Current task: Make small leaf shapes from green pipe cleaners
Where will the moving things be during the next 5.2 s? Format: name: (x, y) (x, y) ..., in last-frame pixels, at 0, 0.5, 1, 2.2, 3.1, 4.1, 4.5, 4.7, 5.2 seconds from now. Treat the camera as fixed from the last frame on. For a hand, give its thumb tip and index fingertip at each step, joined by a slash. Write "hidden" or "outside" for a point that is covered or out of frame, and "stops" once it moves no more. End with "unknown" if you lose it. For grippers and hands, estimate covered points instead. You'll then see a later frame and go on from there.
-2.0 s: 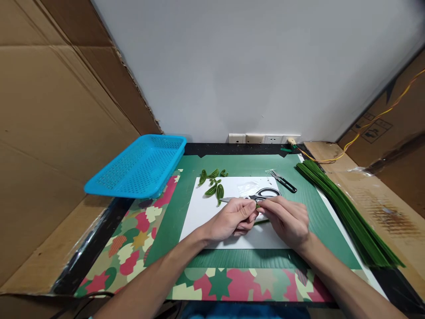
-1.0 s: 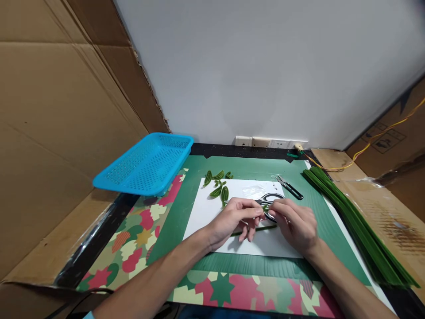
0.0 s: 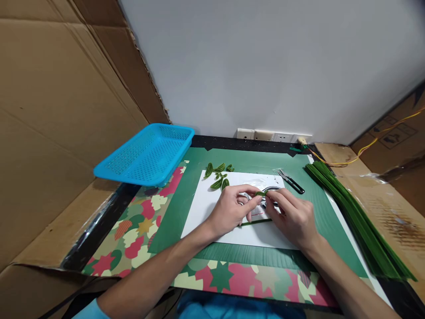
small green pipe cleaner leaf: (260, 194) (258, 195) (259, 199) (262, 199) (261, 200) (263, 199) (268, 209) (265, 202) (262, 202)
left hand: (265, 197)/(263, 195) (262, 199)/(264, 198) (260, 200)/(264, 201) (264, 197)/(262, 208) (255, 204)/(262, 207) (260, 201)/(264, 205) (261, 211)/(271, 212) (262, 205)/(266, 208) (263, 204)/(266, 211)
right hand: (269, 197)/(266, 199) (267, 199)/(263, 201) (266, 201)/(263, 206) (268, 202)/(264, 198) (262, 200)/(266, 210) (267, 201)/(264, 205) (268, 203)/(272, 210) (267, 204)/(268, 206) (270, 206)/(263, 206)

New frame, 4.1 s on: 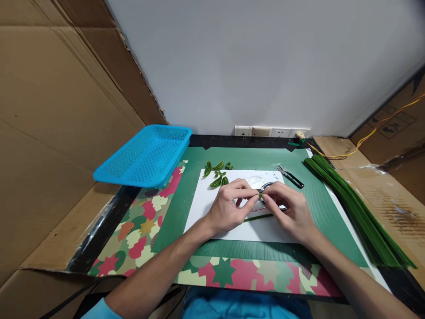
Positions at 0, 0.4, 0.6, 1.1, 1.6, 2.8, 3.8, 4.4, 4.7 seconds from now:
small green pipe cleaner leaf: (261, 195) (266, 205) (263, 198) (261, 198) (263, 199) (254, 195) (259, 191) (263, 193) (263, 195)
left hand: (258, 197)/(262, 201) (260, 207)/(270, 207) (260, 202)/(264, 204) (262, 200)/(264, 207) (258, 204)/(267, 205) (268, 196)/(260, 202) (255, 192)/(259, 198) (264, 192)/(259, 207) (266, 193)/(260, 208)
right hand: (265, 197)/(262, 201) (266, 199)/(270, 206) (265, 200)/(266, 202) (268, 202)/(261, 202) (264, 202)/(268, 208) (268, 200)/(264, 204) (262, 195)/(260, 201) (268, 197)/(267, 205) (267, 196)/(267, 207)

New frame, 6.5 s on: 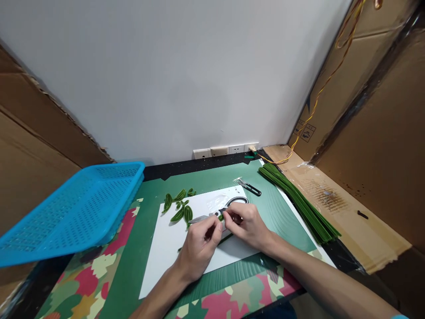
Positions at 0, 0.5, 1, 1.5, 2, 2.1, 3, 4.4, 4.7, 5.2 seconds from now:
small green pipe cleaner leaf: (220, 217) (218, 220) (225, 226) (224, 227) (222, 228) (223, 226) (225, 230) (225, 217) (227, 222) (225, 223)
left hand: (220, 224)/(214, 240) (216, 216)/(220, 226) (226, 221)/(227, 229) (226, 227)/(227, 228) (227, 228)/(226, 231) (227, 229)/(226, 230) (227, 231)/(225, 233) (222, 222)/(226, 224) (226, 224)/(227, 232) (226, 226)/(225, 236)
right hand: (225, 215)/(231, 225) (224, 216)/(223, 222) (227, 216)/(226, 223) (226, 222)/(225, 228) (225, 225)/(224, 230) (225, 224)/(224, 228) (231, 226)/(226, 226) (228, 222)/(233, 226) (229, 221)/(232, 229) (228, 225)/(228, 230)

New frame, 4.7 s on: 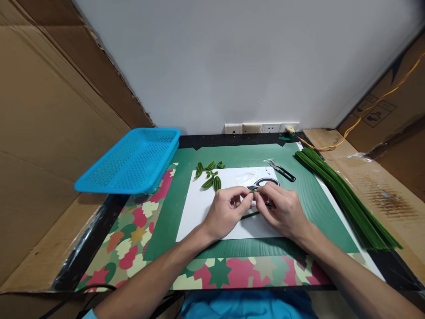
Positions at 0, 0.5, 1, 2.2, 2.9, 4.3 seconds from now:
left hand: (254, 196)/(253, 204) (255, 197)/(251, 207) (251, 197)/(241, 212) (255, 202)/(256, 201) (250, 204)/(254, 209) (259, 202)/(258, 202)

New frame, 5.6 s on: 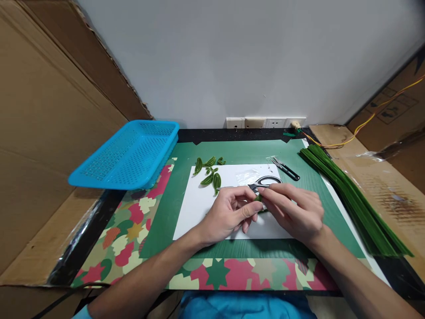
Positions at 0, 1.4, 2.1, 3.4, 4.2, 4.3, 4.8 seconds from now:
left hand: (267, 205)/(257, 209) (263, 201)/(261, 217) (256, 195)/(255, 200) (254, 203)/(260, 195) (255, 198)/(256, 193) stops
right hand: (268, 196)/(259, 193) (265, 198)/(268, 203) (259, 196)/(261, 200) (261, 197)/(264, 205) (261, 196)/(259, 199) (263, 196)/(261, 200) (265, 195)/(266, 202)

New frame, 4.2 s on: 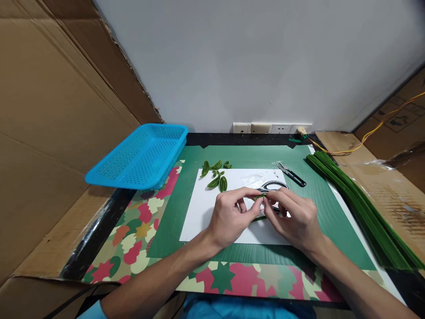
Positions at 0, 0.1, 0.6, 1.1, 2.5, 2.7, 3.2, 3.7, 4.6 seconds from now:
left hand: (262, 201)/(263, 196) (262, 202)/(264, 196) (263, 202)/(263, 199) (261, 197)/(259, 199) (256, 190)/(255, 193) (259, 193)/(257, 194) (265, 199)/(262, 194) (269, 202)/(262, 196) (269, 201)/(260, 199)
right hand: (268, 200)/(265, 202) (269, 199)/(267, 204) (272, 199)/(273, 206) (267, 198)/(267, 196) (267, 199)/(264, 192) (268, 198)/(264, 194) (273, 196)/(267, 197) (273, 196)/(267, 195) (270, 199)/(266, 201)

